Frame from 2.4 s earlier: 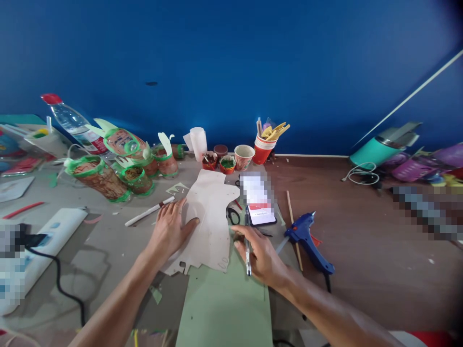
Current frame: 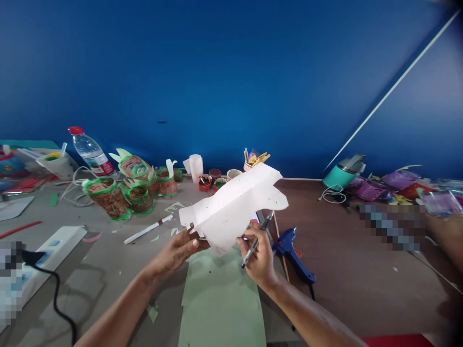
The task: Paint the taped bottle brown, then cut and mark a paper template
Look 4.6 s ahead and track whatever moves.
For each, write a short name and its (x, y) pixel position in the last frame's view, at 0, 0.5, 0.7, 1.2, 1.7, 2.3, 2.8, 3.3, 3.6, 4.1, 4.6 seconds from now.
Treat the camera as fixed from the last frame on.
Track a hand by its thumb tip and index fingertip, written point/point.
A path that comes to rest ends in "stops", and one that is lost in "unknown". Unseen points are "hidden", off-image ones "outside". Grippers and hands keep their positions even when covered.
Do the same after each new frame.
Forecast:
white paper template: (231, 204) (228, 209) (216, 206) (196, 198) (195, 197) (194, 199) (196, 200) stops
black and white pen: (256, 241) (244, 244) (245, 246) (234, 255) (143, 311) stops
black-handled scissors: (223, 229) (223, 229) (223, 229) (223, 229) (223, 229) (223, 229) (217, 232) (214, 231) (214, 231) (221, 225) (243, 261)
left hand: (199, 242)/(211, 227) (204, 236)/(205, 223) (196, 229)/(192, 215) (184, 221)/(176, 210) (182, 221)/(176, 208) (182, 222)/(177, 207) (184, 224)/(180, 209) stops
right hand: (241, 240)/(245, 235) (234, 243)/(232, 236) (234, 245)/(232, 235) (230, 253)/(223, 233) (228, 253)/(216, 245) (231, 244)/(224, 240) (222, 235)/(224, 227) (215, 235)/(220, 230) (217, 233)/(219, 227) (223, 232)/(223, 225) (245, 271)/(239, 257)

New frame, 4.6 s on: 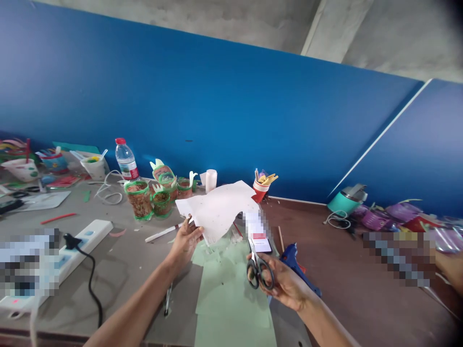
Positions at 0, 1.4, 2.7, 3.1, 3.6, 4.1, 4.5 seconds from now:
white paper template: (216, 208) (218, 210) (218, 209) (218, 209) (217, 210) (217, 208) (228, 215)
black-handled scissors: (257, 263) (220, 253) (223, 253) (223, 253) (223, 253) (223, 254) (220, 259)
left hand: (205, 227)/(200, 211) (207, 227)/(202, 212) (210, 229)/(205, 214) (212, 229)/(206, 216) (211, 230)/(205, 216) (210, 230)/(204, 215) (209, 230)/(205, 221)
right hand: (259, 273)/(252, 263) (216, 264)/(212, 259) (218, 262)/(213, 260) (217, 264)/(214, 258) (216, 264)/(215, 260) (217, 268)/(216, 264) (217, 274)/(215, 269)

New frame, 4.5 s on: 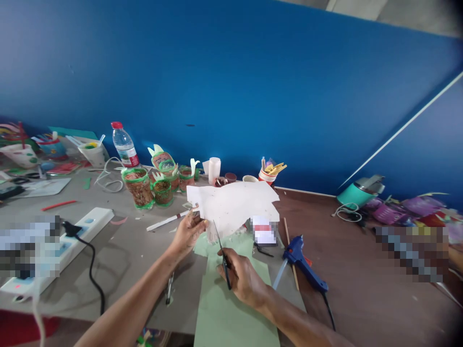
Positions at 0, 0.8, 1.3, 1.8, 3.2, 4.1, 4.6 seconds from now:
white paper template: (231, 205) (228, 206) (228, 207) (231, 212) (238, 211) (221, 210) (221, 212)
black-handled scissors: (223, 254) (224, 253) (223, 252) (222, 253) (227, 249) (239, 258) (245, 262)
left hand: (211, 221)/(206, 212) (212, 221)/(208, 212) (213, 221)/(208, 214) (212, 220)/(207, 216) (211, 218)/(212, 229) (202, 213)/(204, 215) (200, 213)/(202, 215)

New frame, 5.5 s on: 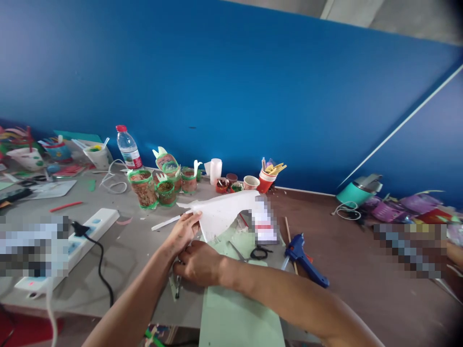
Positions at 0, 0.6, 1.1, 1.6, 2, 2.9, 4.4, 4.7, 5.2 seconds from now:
white paper template: (221, 210) (222, 210) (230, 213) stops
black and white pen: (179, 277) (226, 294) (249, 243) (245, 246) (237, 249) (240, 252) (237, 253) stops
left hand: (204, 212)/(205, 211) (206, 215)/(208, 215) (213, 227)/(212, 221) unknown
right hand: (183, 270)/(180, 269) (223, 290)/(221, 294) (245, 248)/(237, 242) (239, 255)/(230, 244) (233, 253)/(224, 242) (230, 250)/(226, 254) (228, 253)/(223, 254) (228, 253)/(223, 255) (230, 249)/(225, 251)

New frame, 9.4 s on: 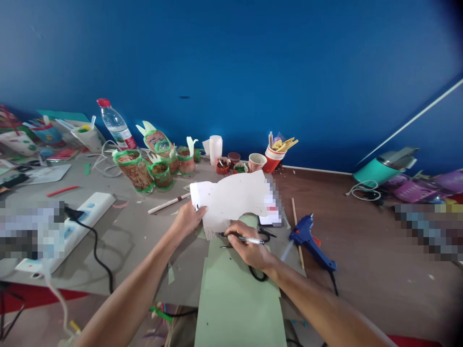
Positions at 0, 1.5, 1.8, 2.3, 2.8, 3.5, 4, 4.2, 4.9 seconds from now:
white paper template: (228, 198) (228, 197) (228, 198) (228, 197) (228, 198) (227, 197) (226, 201) (226, 201) (217, 193)
black and white pen: (242, 238) (238, 239) (236, 238) (234, 238) (238, 238) (239, 240) (234, 251) (224, 274) (187, 274)
left hand: (205, 209)/(205, 210) (206, 209)/(204, 211) (205, 208)/(204, 211) (206, 208)/(204, 211) (205, 208)/(204, 211) (205, 208)/(204, 208) (204, 207)/(205, 207) (204, 206)/(203, 209) (200, 199)/(198, 205)
right hand: (231, 235)/(226, 239) (229, 236)/(224, 239) (227, 236)/(222, 238) (226, 237)/(220, 237) (229, 236)/(223, 237) (229, 237)/(225, 240) (226, 260)/(215, 250) (219, 285)/(205, 278) (188, 327)/(173, 265)

